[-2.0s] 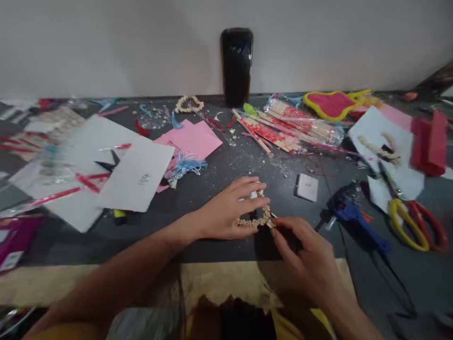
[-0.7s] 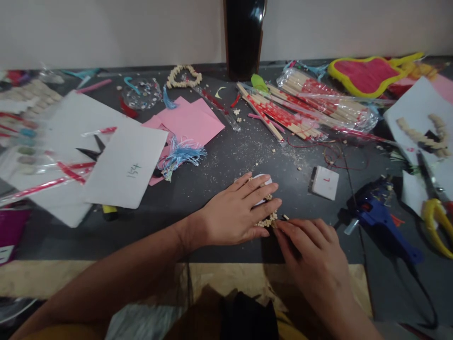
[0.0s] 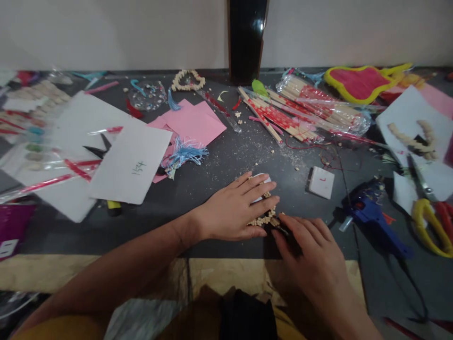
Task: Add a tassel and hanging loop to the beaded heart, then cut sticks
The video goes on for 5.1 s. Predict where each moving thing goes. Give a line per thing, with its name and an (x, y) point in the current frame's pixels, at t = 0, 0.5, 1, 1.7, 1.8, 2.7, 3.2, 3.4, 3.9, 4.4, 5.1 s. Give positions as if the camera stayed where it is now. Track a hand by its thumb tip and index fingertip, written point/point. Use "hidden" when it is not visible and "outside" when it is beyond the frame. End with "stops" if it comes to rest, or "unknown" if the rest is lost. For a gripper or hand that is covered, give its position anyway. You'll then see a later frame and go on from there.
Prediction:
wooden beaded heart: (263, 210) (264, 211) (275, 216) (288, 234) (288, 235) (287, 237) (282, 244) (299, 276) (278, 310) (284, 309) (281, 280)
pale green tassel: hidden (287, 233) hidden hidden hidden hidden (316, 271) (352, 287) (350, 274) (323, 259) (307, 245)
left hand: (267, 231)/(278, 200) (267, 232)/(279, 202) (275, 244)/(296, 212) (290, 263)/(311, 228) (292, 266)/(312, 230) (295, 274)/(316, 239) (293, 284)/(308, 226) (326, 324)/(317, 238) (301, 280)/(312, 294) (291, 264)/(311, 302) (283, 271)/(282, 253)
right hand: (277, 230)/(278, 218) (300, 237)/(296, 218) (291, 243)/(275, 227) (303, 261)/(284, 237) (304, 260)/(286, 237) (300, 263)/(280, 237) (316, 282)/(299, 236) (342, 294)/(348, 242) (326, 281)/(311, 264) (306, 272)/(301, 269) (291, 252)/(289, 254)

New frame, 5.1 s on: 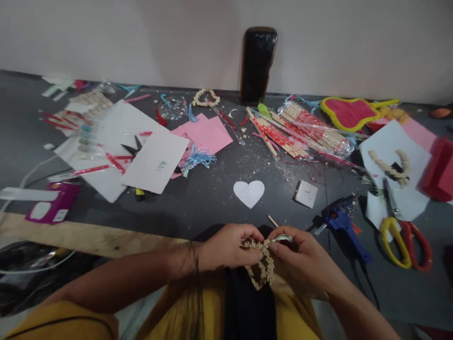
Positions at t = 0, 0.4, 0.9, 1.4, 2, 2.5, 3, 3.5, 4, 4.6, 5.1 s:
wooden beaded heart: (259, 262) (262, 261) (263, 262) (262, 264) (262, 264) (263, 264) (263, 263) (261, 268) (252, 275) (251, 271) (250, 268)
pale green tassel: (282, 238) (281, 238) (282, 240) (282, 242) (281, 242) (282, 241) (281, 240) (278, 240) (271, 243) (267, 227) (267, 224)
blue hot glue gun: (343, 224) (343, 224) (343, 224) (343, 224) (343, 224) (343, 224) (343, 224) (343, 224) (343, 224) (345, 226) (405, 243)
left hand: (262, 255)/(264, 244) (263, 249)/(263, 246) (262, 251)/(265, 247) (262, 252)/(262, 250) (260, 254)/(261, 238) (260, 256)/(262, 237) (262, 254)/(263, 239) (266, 255)/(266, 243) (266, 249)/(262, 251) (263, 245)/(260, 247) (262, 243)/(259, 245)
right hand: (269, 240)/(268, 244) (269, 242)/(268, 246) (270, 243)/(268, 247) (269, 246)/(268, 249) (268, 246)/(267, 248) (268, 247)/(267, 250) (269, 244)/(267, 248) (268, 244)/(267, 241) (262, 249)/(260, 249) (336, 234)/(359, 221) (372, 258)/(363, 241)

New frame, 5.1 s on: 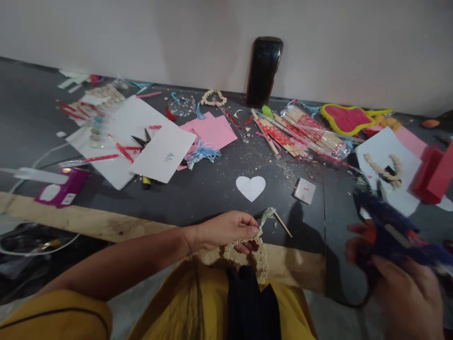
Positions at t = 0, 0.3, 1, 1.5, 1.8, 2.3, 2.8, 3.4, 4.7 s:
blue hot glue gun: (394, 234) (327, 277) (305, 269) (307, 269) (332, 246) (323, 221) stops
left hand: (263, 231)/(259, 235) (262, 230)/(258, 234) (262, 230)/(258, 234) (262, 231)/(259, 234) (261, 230)/(258, 233) (263, 230)/(261, 234) (260, 242)/(261, 232) (261, 240)/(259, 232) (262, 247)/(257, 232)
right hand: (364, 246)/(356, 233) (317, 295)/(313, 267) (303, 281)/(292, 261) (303, 283)/(296, 275) (329, 258)/(323, 241) (267, 227)/(256, 218) (263, 227)/(260, 233) (263, 229)/(259, 236) (260, 232)/(259, 239)

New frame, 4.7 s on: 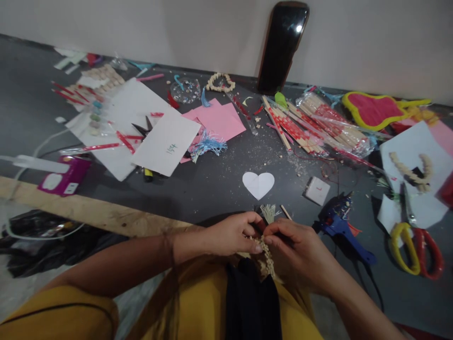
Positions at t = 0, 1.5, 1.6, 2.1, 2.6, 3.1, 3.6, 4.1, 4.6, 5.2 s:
pale green tassel: (268, 213) (275, 220) (275, 218) (275, 219) (277, 220) (275, 220) stops
blue hot glue gun: (340, 229) (340, 229) (340, 229) (340, 225) (334, 244) (325, 271) (320, 267) (322, 267) (328, 267) (347, 261)
right hand: (268, 235)/(266, 242) (284, 231)/(274, 218) (306, 227)/(299, 213) (340, 233)/(352, 213) unknown

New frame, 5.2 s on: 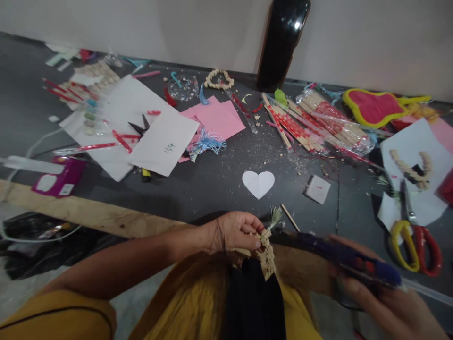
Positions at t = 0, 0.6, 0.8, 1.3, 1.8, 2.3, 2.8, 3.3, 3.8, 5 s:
pale green tassel: (275, 216) (276, 220) (272, 221) (274, 219) (282, 217) (272, 216) (268, 217) (267, 212) (266, 214) (268, 215)
blue hot glue gun: (348, 260) (330, 230) stops
left hand: (268, 249)/(266, 238) (268, 253)/(267, 239) (264, 251)/(267, 234) (264, 252)/(265, 234) (265, 251)/(264, 233) (267, 251)/(266, 232) (268, 253)/(265, 231) (265, 250)/(266, 227) (268, 253)/(266, 230) (269, 256)/(267, 233)
right hand: (340, 273)/(332, 238) (290, 236)/(290, 222) (272, 232)/(274, 218) (274, 233)/(277, 219) (275, 247)/(278, 235) (270, 238)/(274, 225) (268, 238)/(272, 228) (274, 237)/(263, 225) (271, 237)/(267, 240) (276, 243)/(264, 232)

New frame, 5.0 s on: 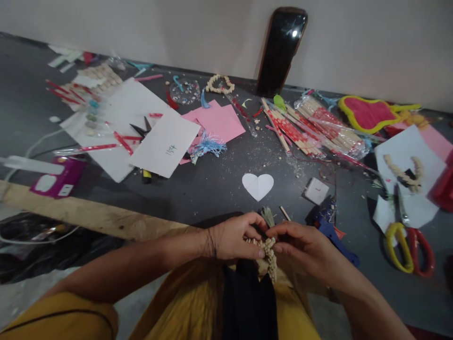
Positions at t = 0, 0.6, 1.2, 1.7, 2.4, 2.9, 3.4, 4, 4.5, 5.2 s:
blue hot glue gun: (328, 232) (328, 232) (328, 232) (334, 236) (344, 283) (326, 273) (328, 269) (325, 267) (329, 269) (324, 266)
left hand: (268, 258)/(267, 234) (270, 254)/(266, 234) (270, 241)/(265, 238) (277, 239)/(269, 244) (277, 238)/(269, 245) (275, 236)/(267, 245) (274, 234)/(267, 242) (273, 234)/(268, 242) (271, 234)/(266, 241) (275, 235)/(267, 241)
right hand: (275, 244)/(263, 234) (274, 246)/(265, 243) (331, 241)/(340, 229) (332, 244)/(338, 226) (326, 299)/(316, 277) (312, 289)/(311, 280) (313, 287)/(307, 271) (317, 286)/(314, 278) (327, 291)/(318, 279) (320, 285)/(318, 279)

